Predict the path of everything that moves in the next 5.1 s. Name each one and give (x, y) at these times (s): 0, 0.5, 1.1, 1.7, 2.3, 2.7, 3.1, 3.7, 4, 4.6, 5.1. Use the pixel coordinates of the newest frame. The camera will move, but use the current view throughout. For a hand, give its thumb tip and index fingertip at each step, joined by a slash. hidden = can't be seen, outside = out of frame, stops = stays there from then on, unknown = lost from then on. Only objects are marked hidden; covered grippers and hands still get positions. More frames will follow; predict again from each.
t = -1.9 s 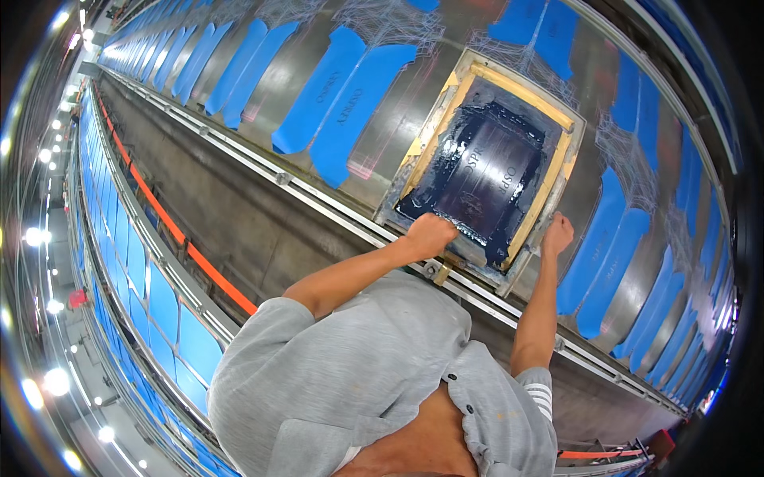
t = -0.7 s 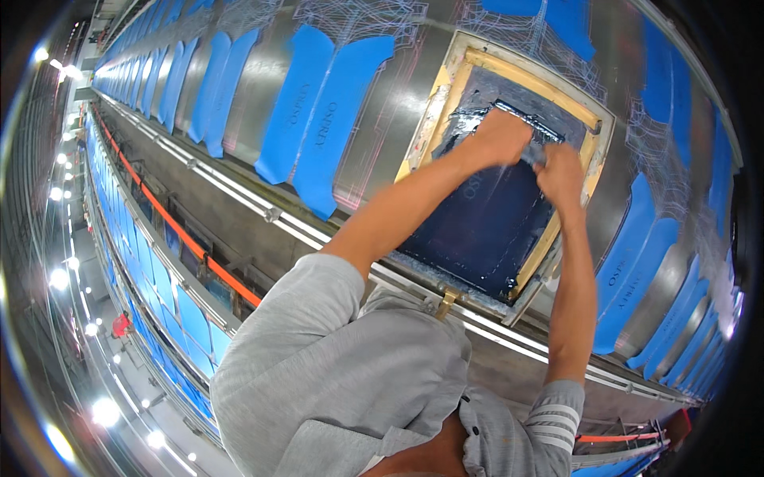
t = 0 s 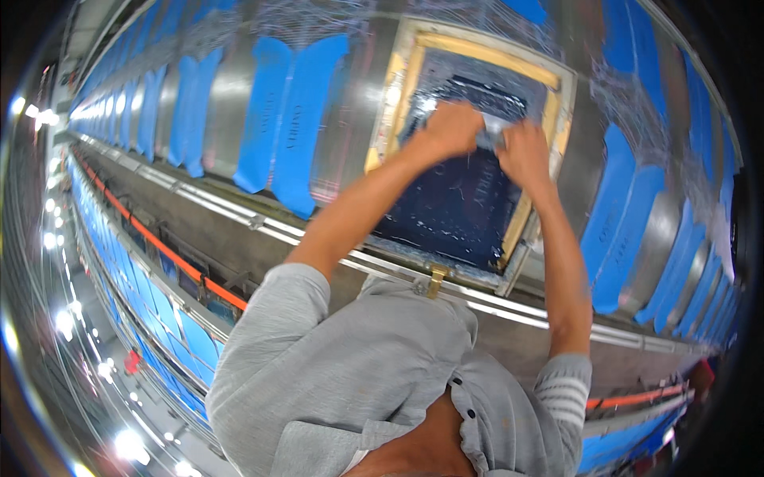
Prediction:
ink-stained squeegee: (491, 134) (474, 164) (493, 104) (439, 239) (435, 236) (443, 248) (445, 243) (445, 240) (437, 249) (484, 136) (491, 83)
left hand: (462, 135)/(468, 130) (454, 163)/(461, 160) (472, 103)/(476, 98) (418, 232)/(438, 225) (412, 232)/(431, 226) (415, 243)/(435, 233) (423, 244)/(444, 233) (419, 239)/(439, 229) (411, 249)/(432, 238) (461, 134)/(478, 125) (468, 84)/(479, 75)
right hand: (500, 147)/(505, 140) (492, 172)/(490, 164) (506, 116)/(509, 110) (455, 245)/(455, 238) (541, 183)/(541, 182) (560, 192)/(559, 192) (556, 188)/(552, 183) (552, 187)/(548, 185) (551, 187)/(547, 185) (554, 192)/(557, 191) (507, 98)/(509, 95)

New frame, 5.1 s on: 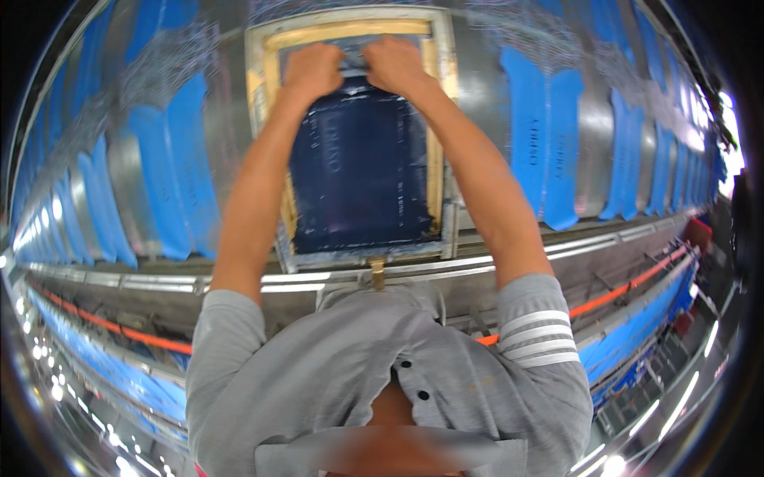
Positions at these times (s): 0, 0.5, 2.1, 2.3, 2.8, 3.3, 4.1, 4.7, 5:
wood and metal screen printing frame: (358, 137) (358, 137) (358, 137) (358, 137) (363, 140) (305, 139) (298, 147) stops
ink-stained squeegee: (353, 61) (366, 227) (365, 80) (364, 189) (366, 224) (335, 227) (329, 234) (317, 102) (312, 47)
left hand: (331, 72)/(340, 58) (346, 231)/(360, 219) (341, 93)/(352, 82) (347, 195)/(356, 184) (343, 232)/(358, 217) (307, 239)/(320, 219) (308, 243)/(318, 228) (292, 113)/(304, 101) (288, 64)/(300, 48)
right hand: (374, 69)/(375, 65) (385, 227)/(383, 220) (385, 89)/(381, 84) (384, 192)/(380, 182) (455, 138)/(465, 138) (433, 123)/(435, 138) (425, 124)/(429, 139) (417, 123)/(433, 115) (317, 54)/(322, 36)

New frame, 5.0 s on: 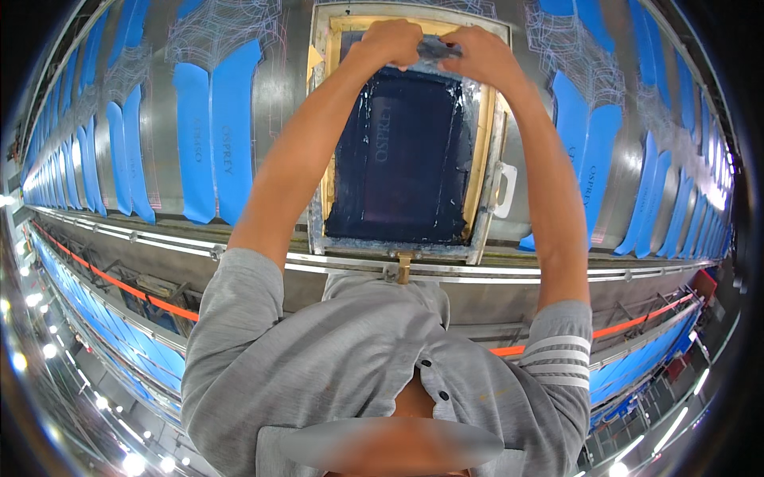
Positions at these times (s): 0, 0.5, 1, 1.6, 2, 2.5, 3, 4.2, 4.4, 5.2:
wood and metal screen printing frame: (406, 134) (406, 134) (406, 134) (406, 134) (406, 134) (406, 134) (403, 137) (261, 135) (267, 129) (272, 125)
ink-stained squeegee: (432, 50) (405, 214) (423, 64) (397, 226) (423, 70) (402, 206) (403, 219) (262, 225) (268, 224) (275, 90)
left hand: (403, 58)/(413, 46) (387, 213)/(401, 204) (401, 69)/(413, 55) (383, 225)/(394, 217) (400, 77)/(413, 63) (383, 205)/(398, 194) (380, 223)/(397, 209) (242, 227)/(256, 215) (246, 226)/(260, 214) (254, 98)/(265, 87)
right hand: (443, 60)/(447, 43) (422, 215)/(420, 210) (444, 67)/(440, 63) (415, 228)/(411, 221) (440, 74)/(440, 69) (420, 210)/(417, 200) (502, 145)/(506, 151) (363, 130)/(374, 143) (360, 128)/(372, 139) (344, 114)/(366, 101)

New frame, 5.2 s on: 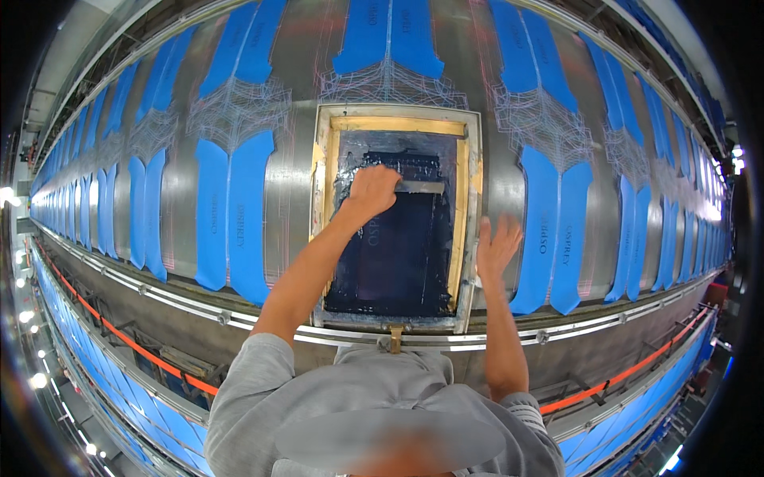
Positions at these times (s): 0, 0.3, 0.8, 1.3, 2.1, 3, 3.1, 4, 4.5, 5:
wood and metal screen printing frame: (396, 218) (396, 218) (396, 218) (396, 218) (396, 218) (396, 218) (396, 218) (259, 203) (247, 217) (239, 216)
ink-stained squeegee: (408, 186) (424, 145) (396, 303) (416, 157) (411, 181) (390, 295) (400, 290) (249, 277) (253, 289) (264, 182)
left hand: (387, 190)/(395, 181) (405, 144)/(410, 141) (385, 303)/(395, 293) (396, 161)/(405, 156) (393, 186)/(404, 171) (371, 299)/(386, 290) (377, 293)/(391, 284) (230, 282)/(242, 272) (239, 294)/(248, 284) (248, 187)/(254, 180)
right hand: (481, 218)/(495, 207) (432, 156)/(434, 144) (411, 305)/(409, 297) (432, 162)/(428, 157) (428, 185)/(429, 181) (463, 233)/(480, 221) (486, 223)/(486, 225) (326, 217)/(329, 220) (334, 214)/(341, 219) (321, 209)/(336, 205)

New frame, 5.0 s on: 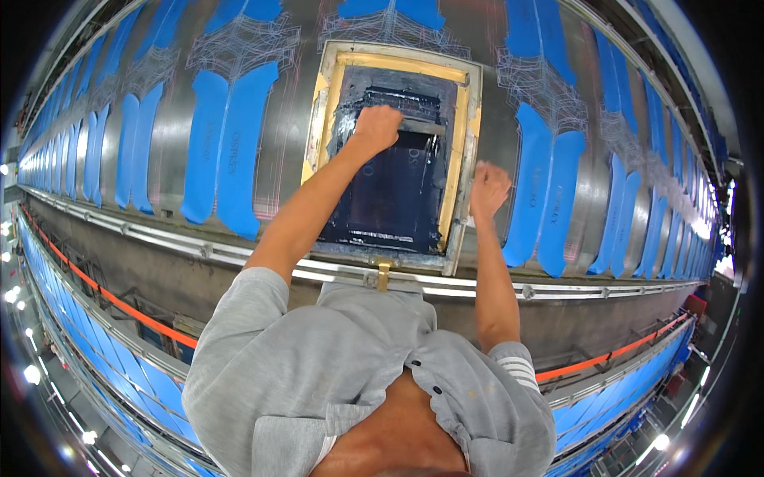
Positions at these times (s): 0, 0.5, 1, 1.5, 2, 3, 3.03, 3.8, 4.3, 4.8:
wood and metal screen printing frame: (392, 155) (392, 155) (392, 155) (392, 155) (392, 155) (392, 155) (392, 155) (265, 146) (259, 145) (254, 146)
ink-stained squeegee: (411, 125) (404, 120) (389, 192) (399, 136) (392, 175) (385, 232) (386, 232) (269, 223) (254, 223) (268, 146)
left hand: (389, 127)/(396, 121) (385, 123)/(390, 120) (374, 192)/(376, 188) (381, 140)/(389, 135) (376, 175)/(385, 170) (362, 235)/(377, 224) (363, 235)/(378, 225) (250, 226)/(263, 212) (236, 225)/(250, 214) (254, 152)/(259, 143)
right hand: (481, 165)/(488, 163) (418, 130)/(418, 127) (403, 196)/(404, 192) (415, 144)/(413, 140) (407, 179)/(406, 176) (456, 176)/(473, 169) (462, 173)/(475, 169) (360, 148)/(365, 150) (348, 147)/(353, 155) (349, 151)/(355, 156)

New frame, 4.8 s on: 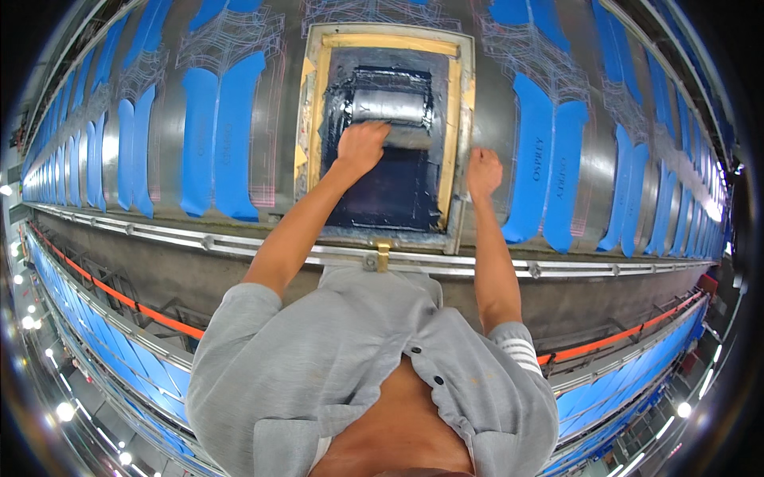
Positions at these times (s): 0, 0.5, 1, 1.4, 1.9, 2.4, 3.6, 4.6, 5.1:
wood and metal screen printing frame: (384, 137) (384, 137) (384, 137) (384, 137) (384, 137) (384, 137) (317, 127) (247, 136) (248, 135)
ink-stained squeegee: (396, 137) (404, 74) (383, 208) (404, 72) (384, 218) (406, 74) (333, 211) (245, 218) (256, 115)
left hand: (378, 143)/(385, 133) (386, 75)/(395, 68) (367, 213)/(372, 207) (386, 76)/(396, 65) (368, 216)/(382, 208) (386, 75)/(397, 67) (309, 214)/(325, 199) (226, 219)/(239, 208) (242, 123)/(251, 110)
right hand: (475, 147)/(476, 151) (414, 83)/(415, 79) (397, 213)/(396, 207) (419, 78)/(416, 76) (399, 217)/(397, 210) (417, 81)/(414, 75) (430, 127)/(433, 126) (328, 132)/(332, 138) (319, 120)/(334, 115)

